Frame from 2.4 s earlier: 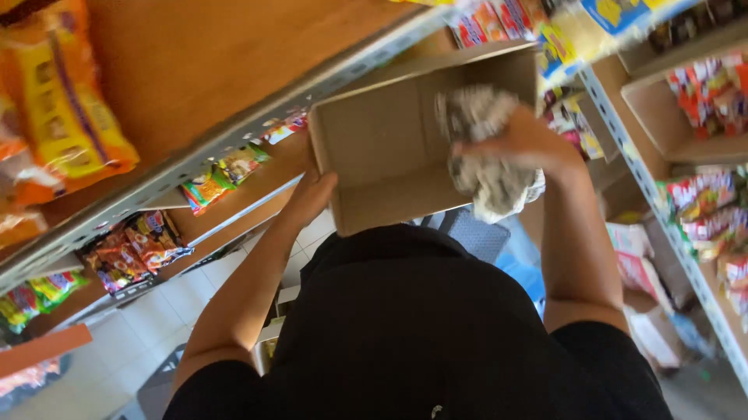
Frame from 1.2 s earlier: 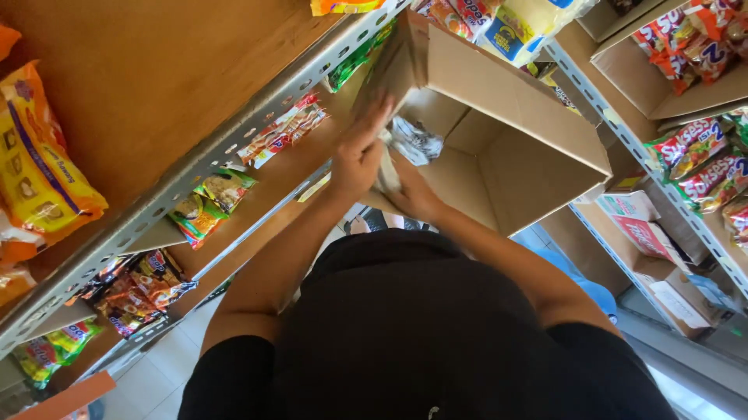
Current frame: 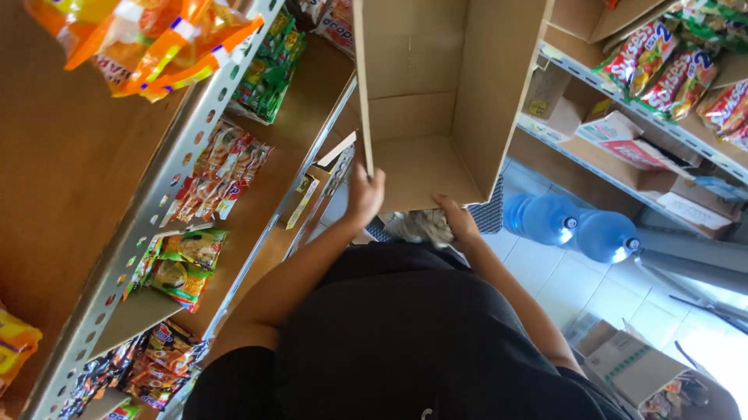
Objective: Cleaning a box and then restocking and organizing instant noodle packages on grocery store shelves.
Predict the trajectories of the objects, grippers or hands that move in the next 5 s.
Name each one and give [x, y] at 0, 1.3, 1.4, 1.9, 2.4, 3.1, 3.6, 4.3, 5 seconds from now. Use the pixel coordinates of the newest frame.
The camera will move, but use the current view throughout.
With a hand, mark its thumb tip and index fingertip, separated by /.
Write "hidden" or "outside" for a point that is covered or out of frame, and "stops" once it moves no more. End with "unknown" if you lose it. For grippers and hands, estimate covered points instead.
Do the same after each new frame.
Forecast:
brown cardboard noodle box: [438, 99] [479, 104] [467, 104] [431, 137] [448, 140] [464, 148] [440, 130] [437, 138] [431, 134]
checkered cleaning cloth: [418, 225] [410, 154] [397, 163] [507, 203] [499, 237] [376, 167] [433, 134] [443, 217] [447, 145]
left hand: [393, 175]/[364, 137] [370, 159]/[382, 123] [366, 150]/[378, 116] [366, 138]/[399, 111] [362, 174]/[320, 127] [357, 153]/[354, 124] [353, 142]/[356, 113] [359, 136]/[373, 108] [368, 143]/[393, 114]
right hand: [447, 196]/[441, 194] [368, 165]/[367, 159] [380, 194]/[374, 179] [504, 186]/[540, 152] [512, 204]/[512, 201] [367, 128]/[380, 114] [401, 159]/[401, 141] [436, 218]/[433, 200] [422, 189]/[419, 184]

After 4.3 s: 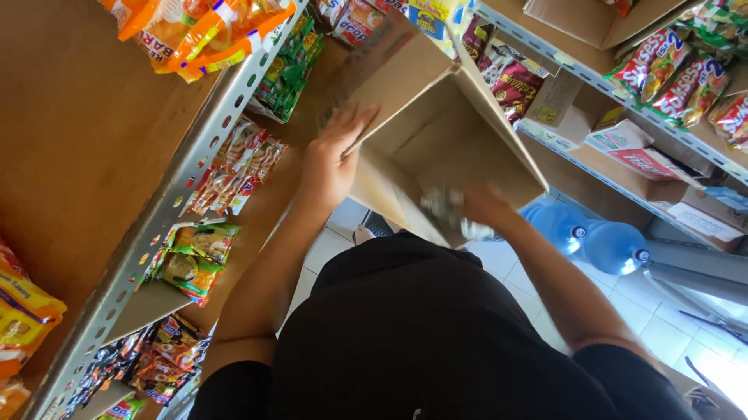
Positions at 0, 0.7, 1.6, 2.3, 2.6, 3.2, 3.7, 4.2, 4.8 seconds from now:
brown cardboard noodle box: [438, 131] [432, 127] [442, 98] [421, 108] [426, 108] [417, 128] [424, 112] [432, 121] [357, 132]
checkered cleaning cloth: [450, 210] [453, 135] [539, 109] [425, 134] [491, 148] [493, 151] [409, 185] [438, 143] [524, 159]
left hand: [358, 132]/[371, 102] [366, 139]/[391, 107] [393, 149]/[416, 131] [374, 156]/[399, 150] [344, 164]/[375, 147] [341, 155]/[371, 136] [364, 154]/[395, 152] [366, 168]/[390, 167] [404, 176]/[415, 164]
right hand: [442, 212]/[439, 193] [428, 181]/[425, 176] [499, 176]/[526, 125] [418, 175]/[430, 130] [463, 195]/[462, 172] [452, 190]/[464, 149] [401, 206]/[397, 181] [418, 158]/[421, 135] [537, 152]/[539, 141]

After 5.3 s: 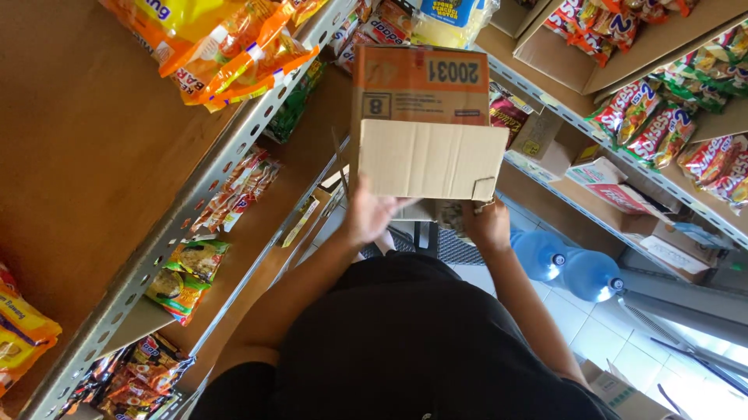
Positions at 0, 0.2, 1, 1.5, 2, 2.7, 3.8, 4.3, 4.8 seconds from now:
brown cardboard noodle box: [423, 128] [416, 136] [436, 135] [451, 137] [447, 156] [427, 140] [446, 162] [451, 147] [433, 134]
checkered cleaning cloth: [458, 217] [478, 221] [468, 163] [454, 183] [509, 99] [485, 178] [479, 194] [471, 143] [536, 169]
left hand: [381, 178]/[414, 165] [348, 160]/[393, 148] [375, 164]/[412, 160] [391, 153]/[430, 162] [389, 163]/[428, 168] [478, 241]/[478, 225] [375, 180]/[405, 178] [375, 174]/[406, 166] [372, 178]/[401, 168]
right hand: [460, 194]/[471, 189] [474, 199]/[484, 185] [479, 165]/[480, 143] [447, 199]/[445, 189] [481, 110]/[496, 75] [470, 197]/[495, 155] [451, 217]/[449, 183] [458, 178]/[456, 149] [532, 184]/[537, 173]

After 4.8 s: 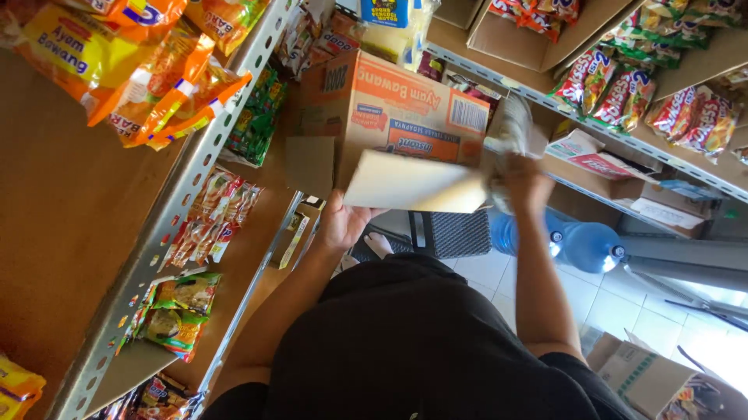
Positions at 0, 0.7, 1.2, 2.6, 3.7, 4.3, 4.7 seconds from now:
brown cardboard noodle box: [395, 134] [387, 154] [390, 126] [383, 148] [413, 171] [402, 149] [399, 136]
checkered cleaning cloth: [506, 152] [456, 109] [562, 170] [407, 161] [436, 140] [549, 197] [410, 174]
left hand: [343, 188]/[370, 173] [341, 214]/[356, 199] [330, 182]/[358, 170] [348, 183]/[380, 172] [367, 184]/[398, 186] [339, 155]/[387, 143] [381, 164]/[410, 154]
right hand: [505, 166]/[508, 155] [417, 145]/[427, 105] [571, 173]/[574, 169] [403, 184]/[413, 145] [424, 137]/[413, 112] [545, 194]/[549, 171] [423, 213]/[424, 157]

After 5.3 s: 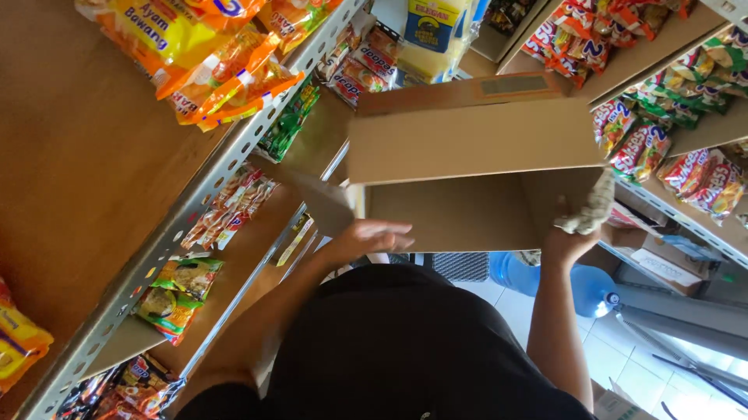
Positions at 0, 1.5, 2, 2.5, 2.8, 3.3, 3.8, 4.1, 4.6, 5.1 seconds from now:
brown cardboard noodle box: [467, 163] [441, 187] [372, 151] [293, 147] [284, 106] [137, 134] [16, 171] [2, 173] outside outside
checkered cleaning cloth: [590, 208] hidden hidden hidden [474, 160] [374, 101] [246, 192] [218, 187] [180, 175] [87, 157]
left hand: [383, 228]/[406, 222] [407, 266]/[403, 185] [418, 347]/[408, 232] [314, 301]/[304, 270] [228, 317]/[206, 345] [125, 360]/outside [26, 357]/outside [161, 308]/[65, 299] outside outside

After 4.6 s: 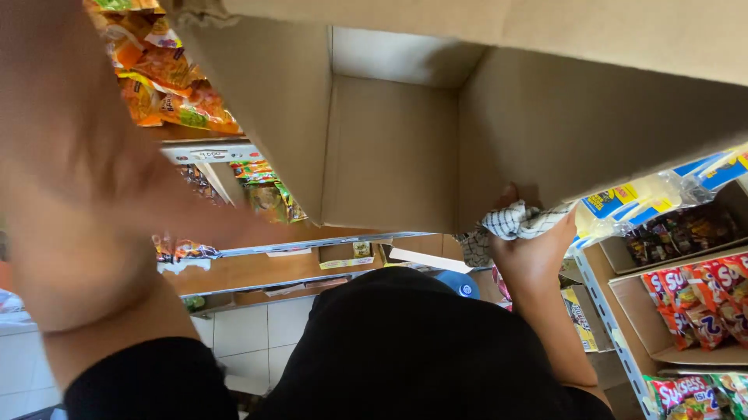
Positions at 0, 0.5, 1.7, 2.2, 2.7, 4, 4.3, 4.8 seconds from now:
brown cardboard noodle box: [421, 111] [404, 103] [424, 105] [425, 123] [418, 116] [392, 72] [400, 74] [404, 60]
checkered cleaning cloth: [514, 225] [514, 183] [550, 155] [563, 197] [545, 174] [461, 223] [455, 226] [474, 209]
left hand: [179, 230]/[93, 139] [226, 89]/[210, 30] [359, 200]/[309, 119] [345, 209]/[327, 182] [339, 187]/[325, 147] [382, 177]/[334, 121] [434, 192]/[417, 146] [430, 147]/[419, 106]
right hand: [501, 209]/[515, 189] [511, 155]/[547, 118] [567, 112]/[579, 98] [560, 153]/[580, 159] [535, 132]/[559, 122] [455, 198]/[484, 161] [454, 208]/[473, 155] [457, 222]/[487, 172]

